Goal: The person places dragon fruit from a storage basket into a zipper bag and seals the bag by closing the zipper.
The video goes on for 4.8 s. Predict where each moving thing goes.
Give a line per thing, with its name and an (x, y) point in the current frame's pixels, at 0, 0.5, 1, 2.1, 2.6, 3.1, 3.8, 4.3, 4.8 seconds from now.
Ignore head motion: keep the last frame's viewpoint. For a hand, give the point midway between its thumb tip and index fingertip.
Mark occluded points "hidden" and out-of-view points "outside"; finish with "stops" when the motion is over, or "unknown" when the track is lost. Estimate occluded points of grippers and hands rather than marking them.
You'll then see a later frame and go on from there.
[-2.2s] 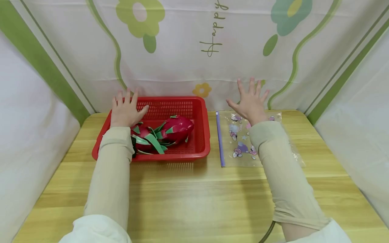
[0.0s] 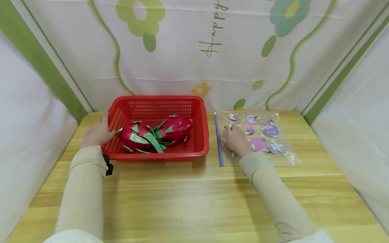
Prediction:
clear printed zipper bag with purple zip: (255, 136) (252, 136) (252, 134) (257, 132) (257, 130) (257, 128) (258, 128) (263, 128) (267, 128)
left hand: (108, 120) (108, 120) (107, 120) (107, 120) (108, 120) (108, 121) (108, 121) (108, 120) (102, 112)
right hand: (223, 132) (220, 140) (224, 139) (238, 135) (242, 133) (240, 126) (244, 125) stops

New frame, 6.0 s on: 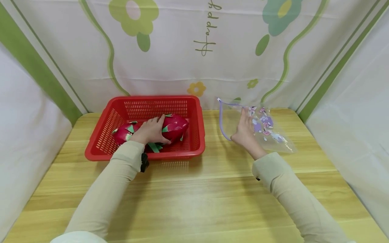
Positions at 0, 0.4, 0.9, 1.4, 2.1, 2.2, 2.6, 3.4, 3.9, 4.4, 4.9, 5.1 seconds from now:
red dragon fruit with green leaves: (171, 128) (172, 128) (173, 129) (176, 128) (179, 121) (179, 120) (178, 116) (182, 115) (186, 107) (192, 102) (204, 104) (207, 105)
left hand: (166, 128) (166, 128) (167, 129) (172, 129) (174, 122) (174, 121) (174, 117) (179, 115) (179, 107) (186, 104) (196, 104) (200, 104)

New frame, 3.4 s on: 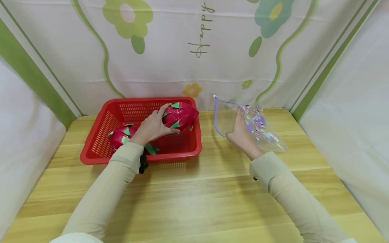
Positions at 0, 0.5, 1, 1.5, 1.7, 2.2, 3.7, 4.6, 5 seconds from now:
clear printed zipper bag with purple zip: (250, 123) (248, 123) (247, 122) (246, 121) stops
red dragon fruit with green leaves: (178, 116) (182, 108) (188, 103) (199, 105) (202, 106) (206, 110) (212, 114) stops
left hand: (174, 116) (175, 109) (182, 106) (192, 106) (195, 105) (198, 112) (203, 114) (197, 110) (198, 112)

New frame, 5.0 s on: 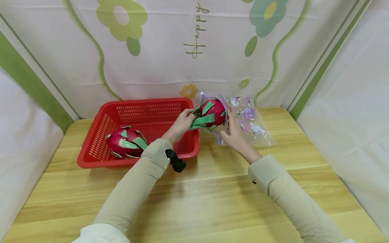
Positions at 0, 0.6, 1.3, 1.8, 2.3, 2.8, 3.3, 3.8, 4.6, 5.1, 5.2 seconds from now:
clear printed zipper bag with purple zip: (241, 119) (241, 119) (242, 122) (242, 120) (239, 117) (237, 119) (237, 122) (239, 120) (237, 124) (235, 127) (235, 127)
red dragon fruit with green leaves: (211, 113) (211, 113) (210, 114) (213, 116) (213, 120) (212, 119) (213, 117) (217, 119) stops
left hand: (195, 113) (195, 109) (195, 110) (197, 110) (199, 112) (198, 110) (198, 111) (199, 110) (201, 108) (202, 109) (206, 112)
right hand: (225, 118) (223, 117) (222, 118) (224, 118) (217, 121) (215, 122) (218, 130) (227, 127) (223, 134) (214, 124) (214, 123)

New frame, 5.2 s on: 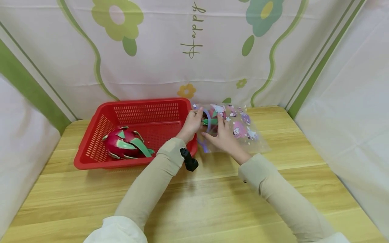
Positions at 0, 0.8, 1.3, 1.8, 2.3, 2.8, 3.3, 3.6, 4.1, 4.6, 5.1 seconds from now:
clear printed zipper bag with purple zip: (233, 126) (236, 123) (237, 122) (240, 119) (232, 121) (234, 122) (230, 120) (229, 120) stops
red dragon fruit with green leaves: (215, 118) (218, 121) (220, 121) stops
left hand: (204, 112) (203, 110) (206, 112) (206, 117) (209, 119) (204, 119) (202, 119) (192, 117) (147, 116) (126, 131) (131, 130)
right hand: (211, 123) (224, 119) (226, 117) (230, 114) (234, 114) (236, 116) (230, 112) (231, 111) (233, 109) (230, 111) (230, 113)

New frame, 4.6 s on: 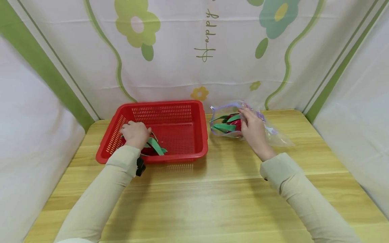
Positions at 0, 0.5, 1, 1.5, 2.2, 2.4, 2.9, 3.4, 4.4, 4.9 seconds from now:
red dragon fruit with green leaves: (142, 140) (144, 140) (148, 134) (146, 132) (152, 130) (154, 128) (155, 127) (155, 128) (167, 114) (182, 115)
left hand: (142, 130) (146, 130) (149, 127) (152, 128) (155, 126) (155, 126) (156, 126) (155, 126) (163, 112) (179, 114)

